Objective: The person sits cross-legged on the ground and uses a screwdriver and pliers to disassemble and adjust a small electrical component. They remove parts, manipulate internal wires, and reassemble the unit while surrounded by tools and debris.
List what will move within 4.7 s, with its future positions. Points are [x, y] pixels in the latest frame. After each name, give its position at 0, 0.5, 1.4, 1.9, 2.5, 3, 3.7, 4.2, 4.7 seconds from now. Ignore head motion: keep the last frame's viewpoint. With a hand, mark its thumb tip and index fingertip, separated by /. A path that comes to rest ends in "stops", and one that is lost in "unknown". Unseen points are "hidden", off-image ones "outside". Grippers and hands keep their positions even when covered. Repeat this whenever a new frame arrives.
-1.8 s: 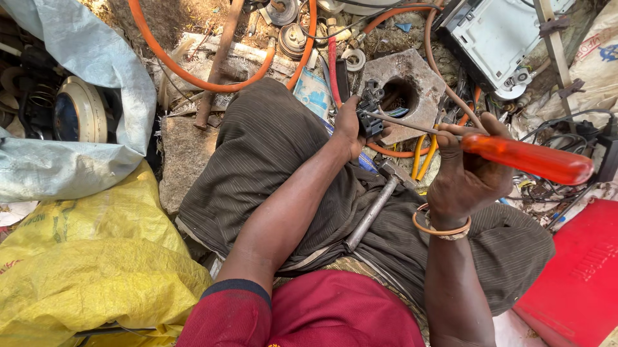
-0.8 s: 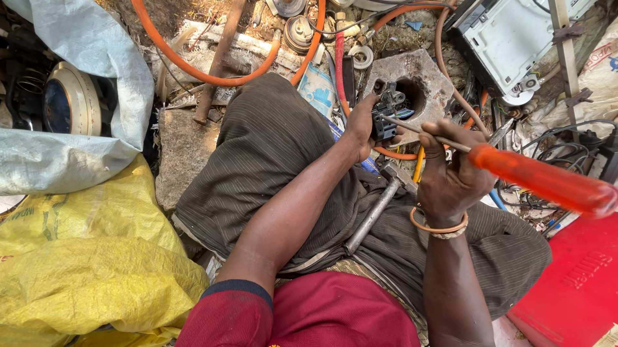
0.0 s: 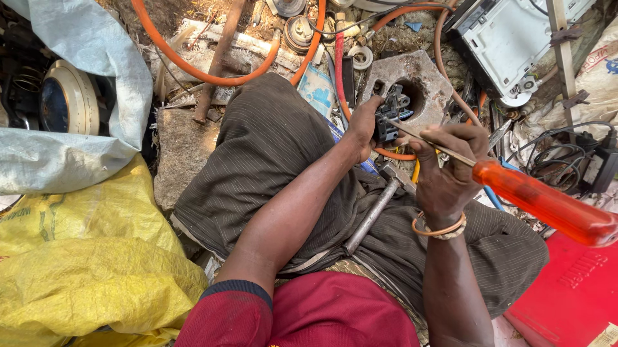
long screwdriver with orange-red handle: [483, 171] [499, 157] [511, 163] [531, 174] [485, 170] stops
black plastic electrical switch assembly: [391, 115] [389, 113] [386, 114] [388, 113] [395, 119] [400, 120] [397, 120] [406, 116] [408, 119]
left hand: [379, 97]/[395, 110] [377, 96]/[394, 109] [375, 94]/[389, 108] [376, 97]/[387, 108] [389, 99]/[386, 112] [395, 97]/[389, 111] [392, 91]/[392, 108] [418, 136]/[411, 104] [412, 148]/[420, 105]
right hand: [413, 143]/[431, 126] [426, 140]/[446, 122] [435, 142]/[461, 126] [526, 153]/[527, 151] [391, 128]/[389, 131] [398, 132]/[397, 131] [396, 129]/[394, 128] [419, 125]/[412, 130] [419, 130]/[413, 130]

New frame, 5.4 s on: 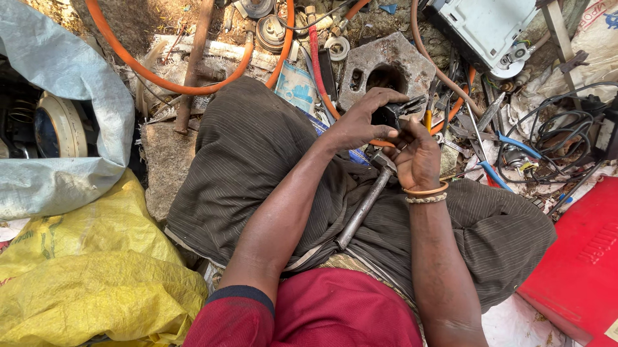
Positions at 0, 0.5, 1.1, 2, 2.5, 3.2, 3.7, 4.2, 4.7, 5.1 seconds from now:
black plastic electrical switch assembly: [394, 113] [392, 94] [383, 83] [419, 115] [414, 122] [401, 150] [382, 134] [381, 128] [394, 95] [384, 96]
round black plastic socket piece: hidden hidden hidden [367, 119] [364, 114] [363, 105] hidden hidden hidden [411, 127]
left hand: [399, 139]/[405, 97] [392, 102]/[395, 84] [373, 66]/[382, 74] [368, 83]/[388, 87] [356, 80]/[378, 82] [355, 83]/[365, 96] [380, 99]/[381, 96] [382, 101]/[377, 91] [379, 80]/[390, 94] [404, 106]/[388, 89]
right hand: [414, 122]/[402, 123] [441, 129]/[435, 121] [405, 83]/[452, 49] [448, 121]/[446, 113] [443, 125]/[449, 121] [423, 130]/[415, 122] [414, 120]/[397, 119] [398, 119]/[392, 112] [424, 92]/[408, 84] [441, 109]/[413, 108]

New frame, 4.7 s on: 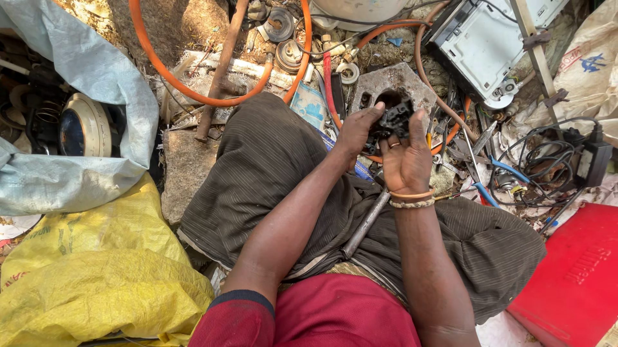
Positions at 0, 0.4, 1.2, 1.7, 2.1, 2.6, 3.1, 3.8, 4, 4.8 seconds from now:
long screwdriver with orange-red handle: [477, 173] [477, 173] [477, 173] [477, 173] [477, 173] [477, 173] [469, 159] [498, 154] [481, 157] [441, 191]
black plastic electrical switch assembly: [393, 118] [383, 118] [382, 119] [330, 97] [338, 92] [353, 99] [324, 113] [368, 113] [368, 119] [367, 121]
round black plastic socket piece: hidden [407, 148] [414, 146] [383, 150] hidden hidden hidden hidden hidden hidden
left hand: [380, 103]/[388, 117] [403, 128]/[387, 112] [398, 125]/[384, 113] [302, 92]/[318, 87] [314, 89]/[332, 79] [336, 88]/[347, 88] [307, 103]/[326, 95] [352, 96]/[367, 96] [354, 97]/[369, 104] [361, 99]/[373, 117]
right hand: [421, 117]/[407, 109] [435, 133]/[410, 131] [451, 146]/[416, 133] [401, 123]/[385, 123] outside [540, 182]/[535, 176] [457, 169]/[467, 160] [449, 162]/[450, 159] [449, 184]/[446, 177] [461, 229]/[470, 209]

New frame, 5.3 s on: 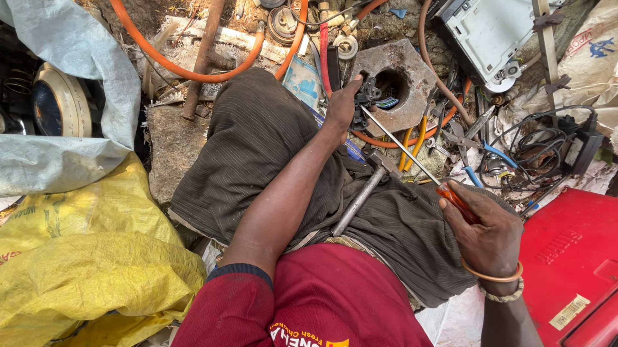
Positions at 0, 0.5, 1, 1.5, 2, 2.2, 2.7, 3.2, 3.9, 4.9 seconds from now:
long screwdriver with orange-red handle: [426, 172] [426, 172] [427, 172] [452, 183] [459, 119] [457, 114] [444, 97] [450, 101] [453, 109] [446, 114]
black plastic electrical switch assembly: [365, 99] [365, 100] [368, 98] [359, 148] [379, 89] [382, 90] [377, 85] [377, 87] [373, 91] [367, 100]
left hand: [357, 77]/[371, 90] [356, 78]/[369, 89] [358, 79]/[372, 94] [354, 127]/[360, 148] [386, 96]/[381, 83] [386, 90]/[379, 66] [378, 100]/[382, 69] [377, 98]/[386, 88] [367, 103]/[382, 82] [361, 112]/[378, 69]
right hand: [443, 203]/[454, 183] [443, 205]/[453, 184] [447, 203]/[454, 184] [487, 203]/[484, 182] [486, 139]/[495, 126] [483, 132]/[488, 117] [474, 116]/[484, 104] [478, 119]/[486, 110] [482, 132]/[486, 115] [471, 145]/[468, 123]

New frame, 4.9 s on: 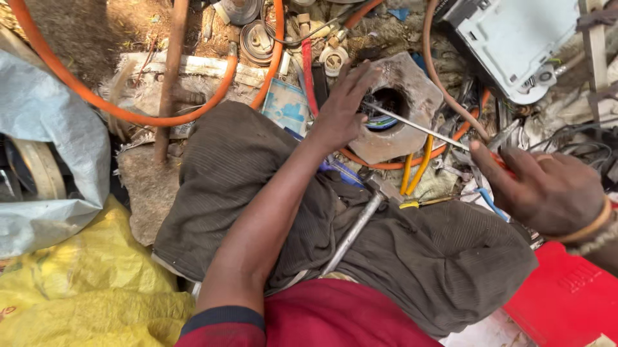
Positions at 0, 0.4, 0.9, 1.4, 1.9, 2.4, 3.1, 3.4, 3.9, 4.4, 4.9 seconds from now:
long screwdriver with orange-red handle: [452, 142] [461, 137] [451, 144] [465, 132] [496, 114] [480, 109] [486, 104] [490, 101] [489, 98] [492, 96] [517, 137]
left hand: [363, 117]/[378, 72] [364, 116]/[377, 66] [359, 111]/[374, 65] [360, 116]/[370, 66] [368, 121]/[363, 92] [365, 123]/[365, 92] [365, 124]/[362, 92] [363, 125]/[362, 92] [365, 124]/[364, 91] stops
right hand: [484, 171]/[482, 144] [501, 148]/[488, 154] [483, 163]/[480, 141] outside [465, 100]/[494, 98] [443, 104]/[454, 94] [433, 103]/[452, 89] [433, 99]/[452, 84] [442, 98]/[469, 77] [443, 95]/[464, 84] [504, 115]/[502, 108]

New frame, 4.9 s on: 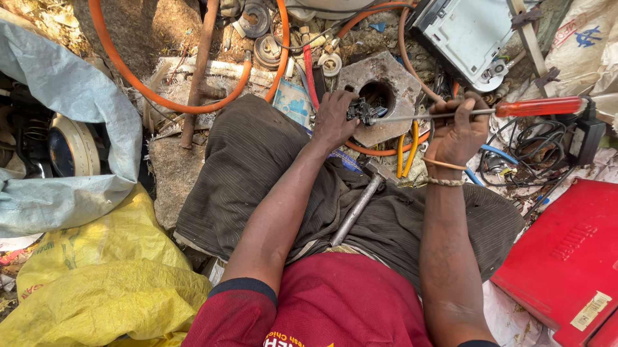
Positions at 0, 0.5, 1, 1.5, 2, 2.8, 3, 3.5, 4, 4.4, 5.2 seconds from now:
long screwdriver with orange-red handle: [481, 112] [469, 130] [454, 143] [472, 155] [440, 158] [438, 171] stops
black plastic electrical switch assembly: [361, 111] [363, 113] [359, 111] [359, 111] [364, 112] [411, 136] [392, 143] [391, 152] [387, 150] [387, 148] [335, 114]
left hand: [358, 122]/[355, 96] [354, 131]/[360, 98] [329, 135]/[335, 123] [218, 70]/[211, 54] [356, 125]/[358, 99] [353, 107]/[345, 77] [356, 106]/[353, 86] [380, 128]/[381, 127] [384, 145]/[386, 131] [377, 142]/[388, 130] [313, 88]/[337, 91]
right hand: [469, 100]/[466, 95] [472, 119]/[464, 119] [459, 131]/[453, 132] [479, 138]/[469, 136] [445, 145]/[439, 142] [387, 144]/[424, 124] [382, 150]/[407, 129] [406, 160]/[385, 146] [400, 158]/[382, 146] [401, 157]/[381, 147] [374, 164]/[377, 156]

